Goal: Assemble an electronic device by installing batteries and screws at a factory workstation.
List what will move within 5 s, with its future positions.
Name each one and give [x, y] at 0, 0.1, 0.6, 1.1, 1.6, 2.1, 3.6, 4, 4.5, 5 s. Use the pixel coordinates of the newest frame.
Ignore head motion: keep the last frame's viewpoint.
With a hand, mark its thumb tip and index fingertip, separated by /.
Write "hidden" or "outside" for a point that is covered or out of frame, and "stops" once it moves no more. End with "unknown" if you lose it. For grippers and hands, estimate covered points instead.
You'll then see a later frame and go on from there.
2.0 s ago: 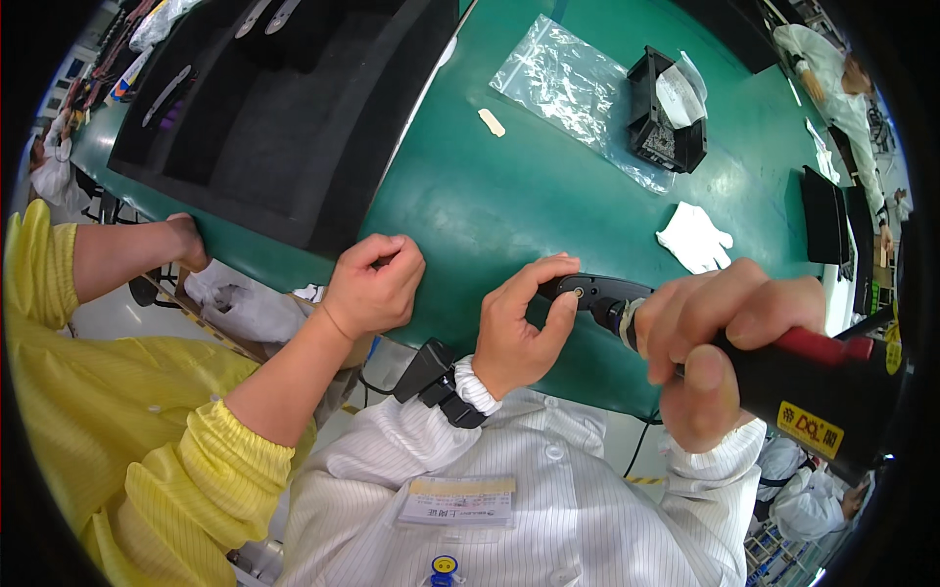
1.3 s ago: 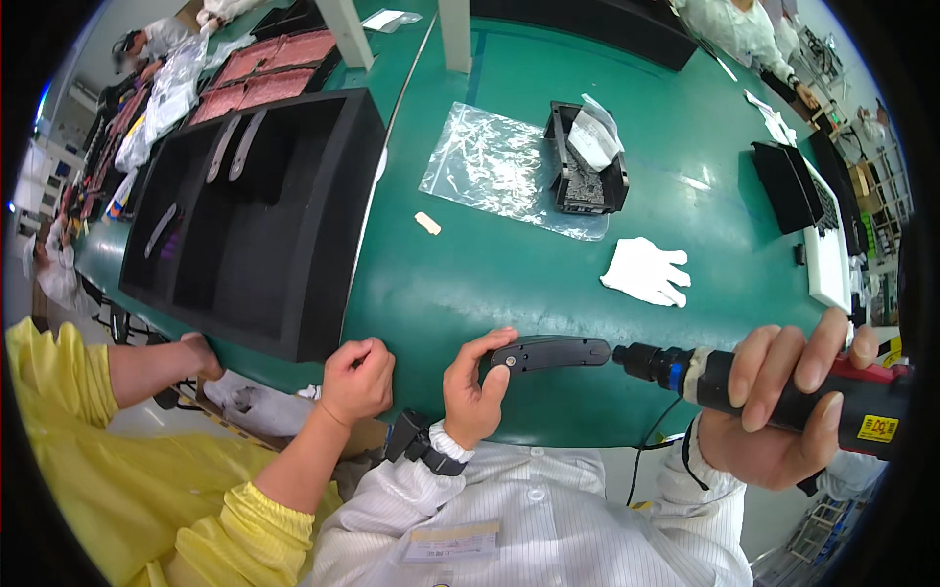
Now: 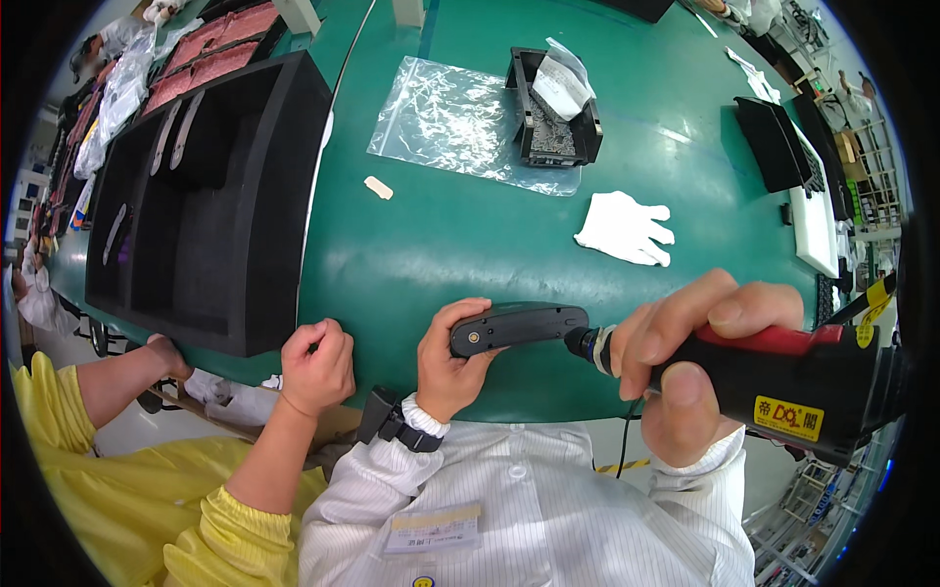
black and red electric screwdriver: [712, 367] [707, 367] [691, 386] [673, 394] [695, 378] [683, 379] [663, 373] [658, 377] [741, 359] [631, 376]
right hand: [662, 390]/[727, 305] [655, 391]/[725, 307] [625, 433]/[702, 337] [621, 448]/[703, 349] [625, 404]/[714, 325] [634, 441]/[713, 336] [635, 403]/[699, 332] [621, 399]/[690, 340] [800, 374]/[836, 272] [598, 412]/[679, 276]

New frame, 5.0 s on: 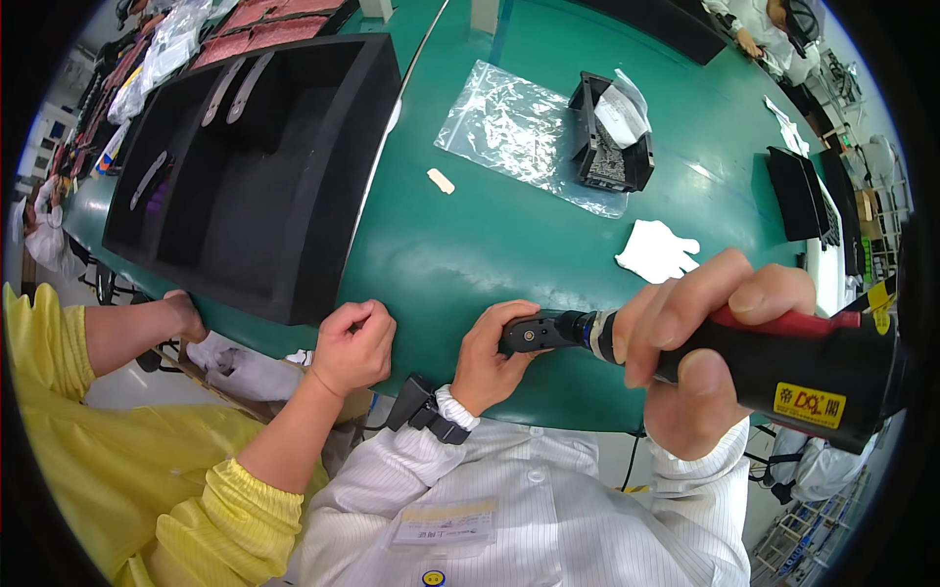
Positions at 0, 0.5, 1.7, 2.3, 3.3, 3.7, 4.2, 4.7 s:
black and red electric screwdriver: [717, 355] [680, 355] [650, 354] [650, 368] [725, 279] [727, 283] [735, 302] [735, 302]
left hand: [541, 345]/[530, 307] [543, 345]/[532, 309] [549, 344]/[539, 307] [546, 345]/[536, 306] [534, 338]/[516, 302] [498, 337]/[494, 295] [462, 302]/[477, 298] [532, 356]/[533, 318]
right hand: [694, 382]/[750, 285] [615, 395]/[685, 302] [590, 359]/[669, 308] [568, 377]/[636, 316] [718, 284]/[733, 274] [722, 287]/[741, 274] [605, 342]/[617, 298] [551, 372]/[556, 344]

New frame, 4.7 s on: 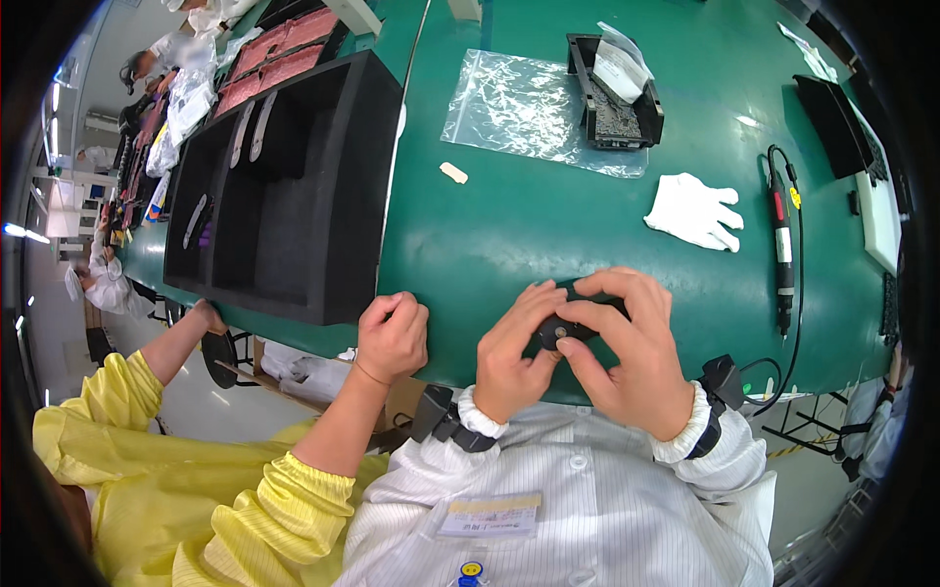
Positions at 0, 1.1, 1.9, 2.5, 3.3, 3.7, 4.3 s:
black electronic device: [582, 317] [601, 324] [563, 325] [605, 349] [639, 409] [602, 354] [615, 307]
white cloth glove: [692, 211] [692, 211] [692, 211] [692, 211] [692, 211] [692, 211] [687, 231]
left hand: [564, 333]/[556, 294] [576, 353]/[557, 308] [522, 376]/[502, 295] [581, 394]/[556, 319] [601, 423]/[614, 370] [576, 391]/[560, 327] [592, 332]/[577, 291]
right hand: [572, 348]/[569, 318] [672, 309]/[660, 290] [624, 376]/[630, 304] [626, 438]/[629, 413] [628, 455]/[597, 456] [730, 280]/[735, 272] [721, 238]/[718, 221]

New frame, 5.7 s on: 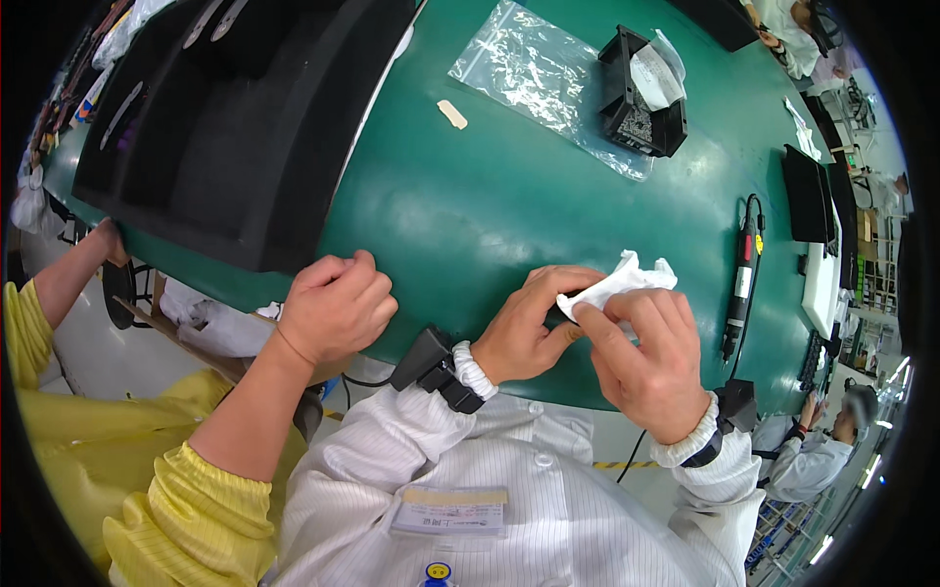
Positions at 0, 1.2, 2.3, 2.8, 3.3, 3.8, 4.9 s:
black electronic device: [562, 316] [580, 307] [558, 295] [567, 292] [570, 296] [567, 299] [579, 292]
white cloth glove: [620, 285] [618, 280] [597, 308] [622, 281] [633, 286] [637, 286] [608, 327]
left hand: [588, 322]/[587, 276] [583, 324]/[583, 275] [573, 306]/[577, 265] [579, 305]/[587, 257] [583, 312]/[593, 264] stops
right hand: [602, 344]/[588, 308] [622, 318]/[607, 284] [577, 309]/[585, 281] [593, 318]/[590, 284] [595, 332]/[594, 291] [593, 333]/[594, 290] [625, 304]/[630, 291]

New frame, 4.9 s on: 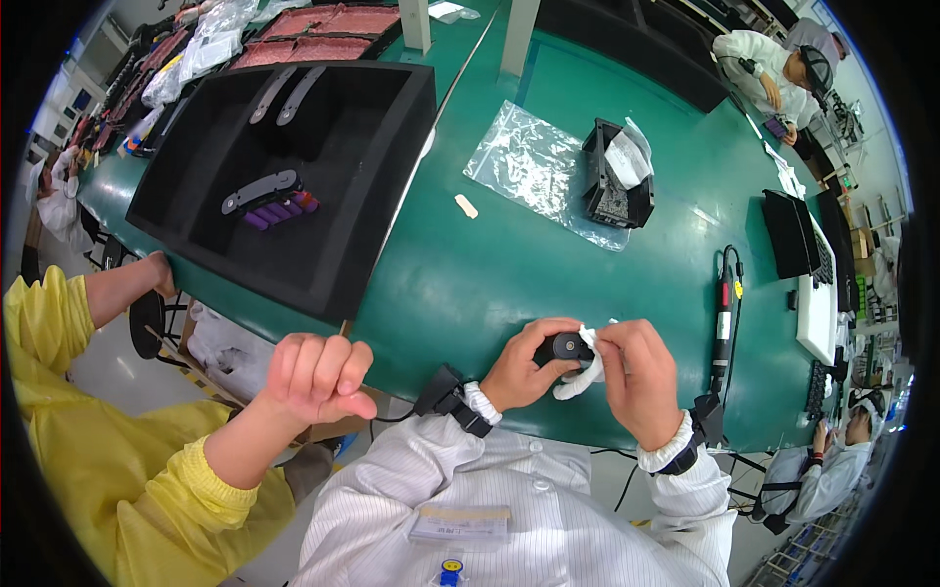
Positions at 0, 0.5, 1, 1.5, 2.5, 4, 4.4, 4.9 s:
black electronic device: [568, 348] [562, 348] [557, 350] [560, 350] [554, 352] [562, 360] [558, 364] [566, 358]
white cloth glove: [585, 367] [563, 363] [563, 354] [576, 351] [563, 370] [573, 366] [576, 367] [569, 375]
right hand: [599, 350]/[601, 339] [579, 376]/[567, 347] [581, 372]/[573, 338] [583, 379]/[574, 348] [584, 371]/[568, 351] [594, 361]/[571, 349] [599, 360]/[573, 348] [607, 363]/[595, 339]

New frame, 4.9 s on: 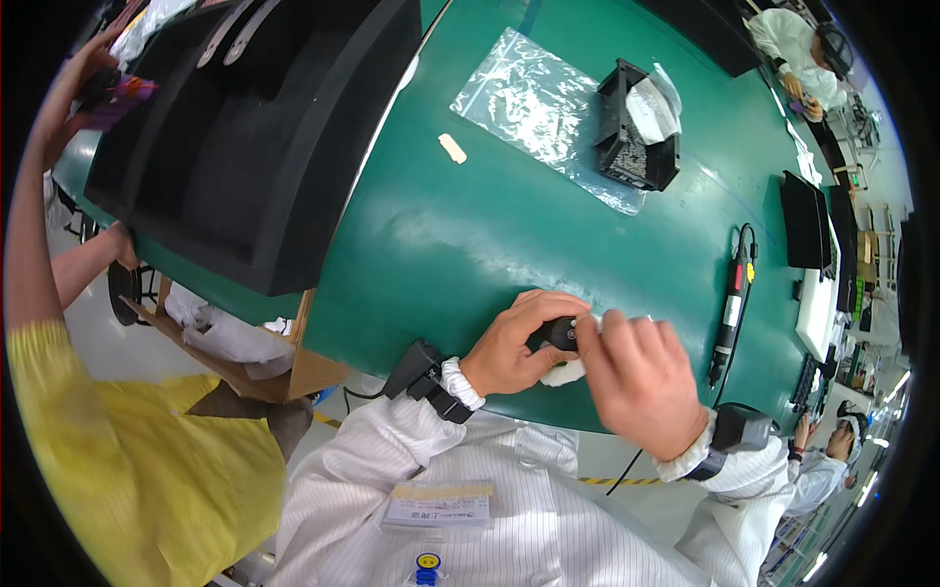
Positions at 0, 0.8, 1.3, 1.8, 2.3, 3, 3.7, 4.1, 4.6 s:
black electronic device: [561, 335] [566, 312] [580, 323] [588, 364] [548, 334] [533, 294] [521, 351] [550, 387] [578, 413]
white cloth glove: [567, 371] [704, 334] stops
left hand: [572, 350]/[579, 311] [543, 325]/[534, 284] [555, 346]/[533, 286] [558, 396]/[531, 322] [525, 346]/[473, 249] [504, 315]/[475, 258] [477, 380]/[444, 294] [499, 431]/[451, 326] [544, 468]/[495, 411]
right hand: [611, 354]/[600, 324] [681, 330]/[690, 301] [639, 353]/[637, 301] [674, 401]/[633, 309] [617, 385]/[597, 299] [566, 301]/[577, 242] [574, 392]/[661, 284] [602, 436]/[681, 397] [636, 420]/[701, 306]

